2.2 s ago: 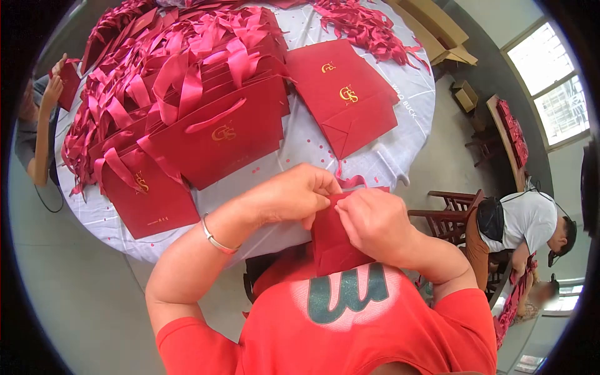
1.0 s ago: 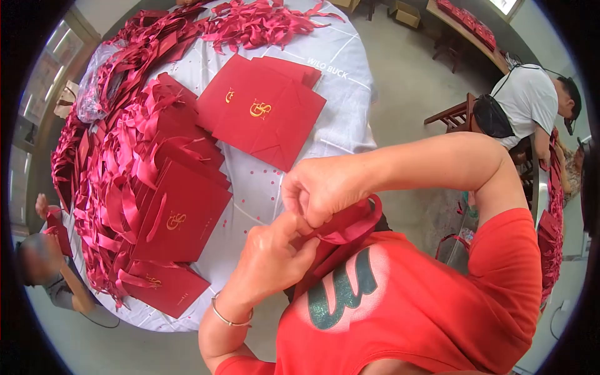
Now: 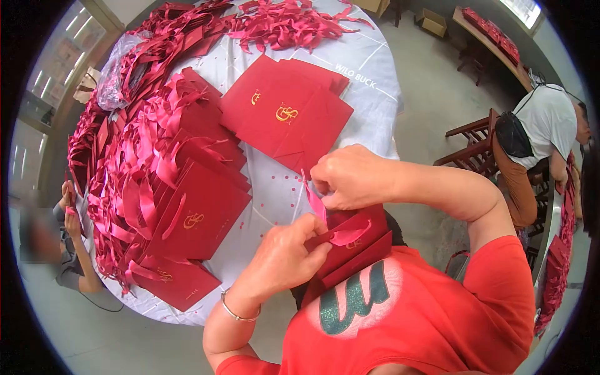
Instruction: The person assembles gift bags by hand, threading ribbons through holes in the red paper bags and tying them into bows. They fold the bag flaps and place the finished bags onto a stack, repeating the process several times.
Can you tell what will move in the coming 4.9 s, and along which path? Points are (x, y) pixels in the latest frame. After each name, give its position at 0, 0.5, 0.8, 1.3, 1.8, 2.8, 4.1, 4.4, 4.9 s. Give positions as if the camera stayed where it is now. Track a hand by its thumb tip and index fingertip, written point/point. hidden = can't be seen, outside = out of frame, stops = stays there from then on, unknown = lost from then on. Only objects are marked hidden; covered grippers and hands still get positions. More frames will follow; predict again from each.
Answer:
red paper gift bag with gold logo: (351, 247) (350, 249) (349, 252) (352, 253) (354, 246) (369, 226) (311, 229) (308, 226) (303, 224)
pink satin ribbon: (323, 216) (319, 207) (318, 206) (322, 204) (316, 188) (317, 181) (267, 154) (265, 157) (261, 157)
left hand: (326, 246)/(319, 233) (325, 246)/(318, 233) (324, 249)/(319, 235) (327, 249)/(321, 236) (321, 242)/(314, 235) (315, 220)/(310, 211) (290, 209)/(281, 196) (291, 208)/(283, 191) (289, 207)/(279, 188)
right hand: (327, 197)/(330, 185) (309, 180)/(311, 176) (300, 178)/(307, 180) (302, 181)/(312, 179) (296, 153)/(304, 153) (405, 225)/(389, 202) (328, 166)/(330, 154) (324, 39)/(321, 35) (293, 41)/(293, 40)

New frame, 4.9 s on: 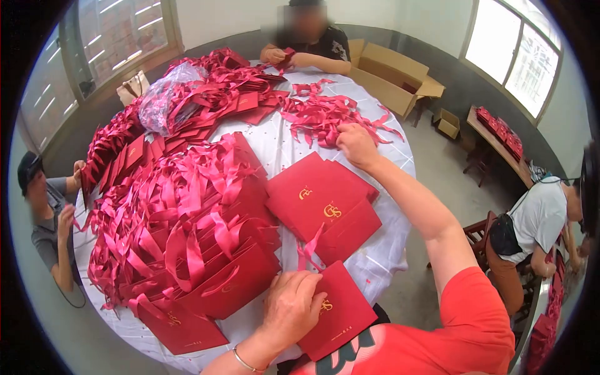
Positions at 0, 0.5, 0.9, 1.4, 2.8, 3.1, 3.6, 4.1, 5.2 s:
red paper gift bag with gold logo: (331, 310) (330, 310) (328, 310) (335, 316) (335, 319) (335, 321) (333, 324) stops
pink satin ribbon: (307, 250) (305, 253) (307, 253) (313, 259) (313, 263) (312, 263) (312, 265) stops
pink satin ribbon: hidden (338, 134) (354, 225) (359, 227) (361, 237) (360, 240) (359, 246) (358, 247) (361, 252)
left hand: (320, 295)/(319, 279) (319, 296)/(318, 283) (312, 287)/(311, 274) (324, 293)/(326, 289) (328, 294)/(335, 293) (324, 297)/(333, 297) (323, 297)/(332, 301) (315, 301)/(329, 300) (329, 302)/(337, 296)
right hand: (341, 145)/(341, 144) (340, 141)/(341, 139) (344, 265)/(342, 260) (336, 281)/(334, 277) (350, 293)/(349, 286) (349, 296)/(348, 290) (346, 310)/(348, 306) (346, 298)/(346, 294) (349, 296)/(348, 292)

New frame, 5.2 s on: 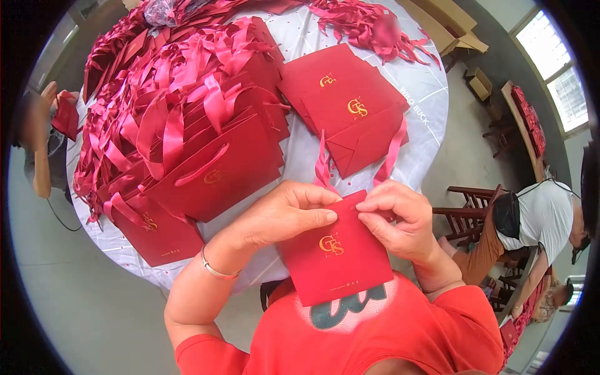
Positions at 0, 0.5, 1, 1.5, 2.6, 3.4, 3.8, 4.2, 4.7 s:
pink satin ribbon: (390, 159) (391, 160) (390, 161) (391, 165) (390, 174) (393, 168) stops
left hand: (337, 216)/(347, 210) (334, 215)/(347, 209) (332, 222)/(346, 213) (333, 224)/(345, 213) (335, 233)/(349, 225) (335, 218)/(346, 212) (337, 218)/(346, 212) stops
right hand: (363, 214)/(364, 207) (361, 219)/(361, 213) (361, 225)/(358, 220) (360, 215)/(366, 209) (360, 222)/(365, 218) (360, 211)/(367, 206) (361, 219)/(361, 214) (363, 221)/(367, 215) (362, 216)/(363, 208)

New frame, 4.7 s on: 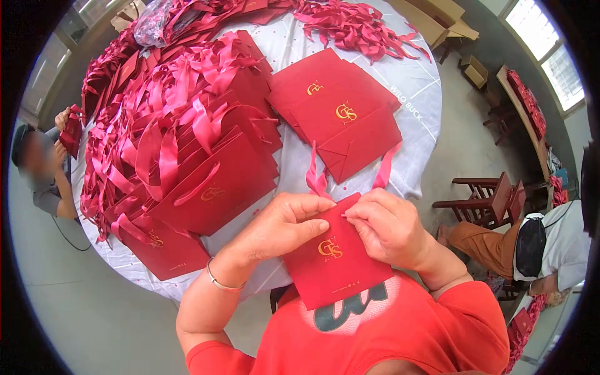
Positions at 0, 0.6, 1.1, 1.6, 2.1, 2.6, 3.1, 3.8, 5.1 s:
red paper gift bag with gold logo: (336, 254) (336, 258) (338, 260) (347, 267) stops
pink satin ribbon: (315, 175) (315, 181) (313, 175) (320, 190) (315, 194) (314, 198) (315, 200) (316, 195) (316, 189)
pink satin ribbon: (383, 172) (390, 182) (398, 172) (379, 228) (366, 224) (364, 227) (363, 227) (364, 225) (360, 217)
left hand: (329, 224)/(341, 213) (324, 227)/(338, 215) (332, 225)/(342, 212) (347, 235)/(336, 221) (348, 241)/(336, 231) (346, 239)/(340, 223) (349, 238)/(344, 221) (344, 239)/(344, 220) (340, 225)/(345, 214)
right hand: (356, 220)/(355, 213) (352, 225)/(349, 220) (347, 222)/(348, 212) (348, 219)/(336, 218) (330, 182)/(324, 178) (313, 162)/(309, 148) (312, 165)/(305, 152) (311, 160)/(313, 154) (366, 233)/(367, 212)

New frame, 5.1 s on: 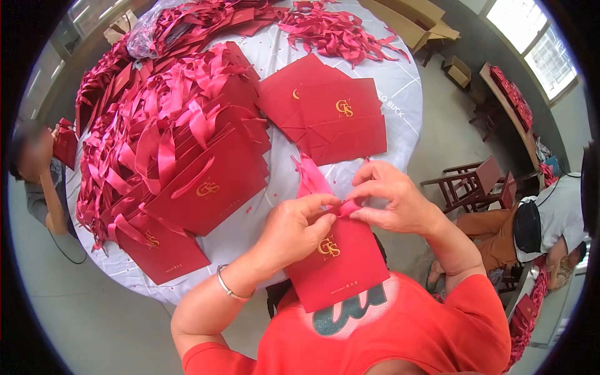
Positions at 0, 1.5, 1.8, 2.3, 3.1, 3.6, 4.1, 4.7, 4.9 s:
red paper gift bag with gold logo: (336, 258) (335, 249) (346, 243) (337, 245) (335, 246) (339, 247) (355, 245) (353, 246) (359, 242)
pink satin ribbon: (305, 183) (295, 175) (305, 184) (303, 188) (301, 187) (299, 179) (312, 182) (329, 186) (335, 188)
pink satin ribbon: (348, 206) (318, 187) (329, 180) (315, 180) (314, 179) (302, 174) (363, 216) (355, 229) (321, 217)
left hand: (330, 215)/(334, 205) (306, 210)/(313, 199) (302, 218)/(307, 213) (306, 219)/(311, 226) (303, 219)/(309, 221) (303, 221)/(310, 220) (322, 229)/(311, 217) (312, 237)/(295, 220) (322, 238)/(301, 225)
right hand: (356, 221)/(355, 201) (341, 205)/(335, 199) (359, 197)/(351, 186) (333, 211)/(326, 202) (330, 221)/(321, 217) (318, 215)/(323, 207) (318, 211)/(307, 208) (308, 208)/(293, 192) (300, 144)/(292, 133)

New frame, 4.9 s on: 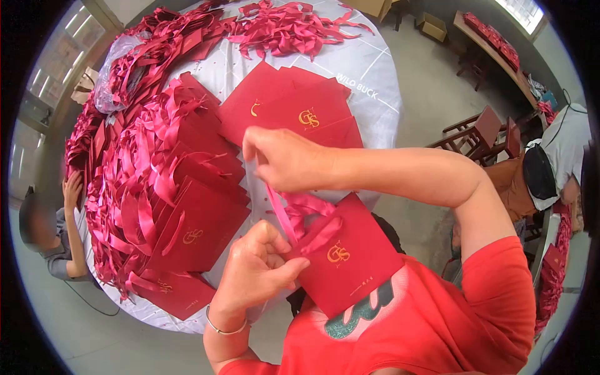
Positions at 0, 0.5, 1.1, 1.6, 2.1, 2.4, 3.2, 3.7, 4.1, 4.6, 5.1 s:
red paper gift bag with gold logo: (344, 256) (333, 254) (344, 243) (329, 259) (321, 268) (317, 278) (189, 251) hidden hidden hidden hidden
pink satin ribbon: (307, 206) (280, 209) (307, 182) (289, 203) (277, 212) (271, 223) hidden hidden hidden hidden hidden
pink satin ribbon: (305, 234) (305, 222) (320, 203) (314, 225) (304, 243) (301, 255) hidden hidden hidden hidden hidden
red paper gift bag with gold logo: (312, 124) (312, 124) (312, 124) (312, 124) (312, 124) (312, 124) (312, 124) (312, 124) (316, 136) (316, 193) (330, 188)
left hand: (305, 260)/(281, 252) (287, 238)/(264, 238) (258, 221)/(277, 229) (297, 234)/(306, 222) (234, 209)/(247, 210) (213, 218)/(231, 218) (128, 365)/(112, 350) (241, 319)/(232, 311) (290, 269)/(282, 249) (298, 184)/(281, 157) (298, 186)/(286, 163)
right hand: (265, 167)/(255, 158) (341, 211)/(355, 190) (376, 205)/(367, 172) (356, 227)/(345, 206) (350, 231)/(333, 211) (349, 238)/(332, 223) (220, 228)/(210, 211) (262, 202)/(253, 173) (314, 180)/(308, 147) (322, 206)/(314, 185) (319, 57)/(314, 55)

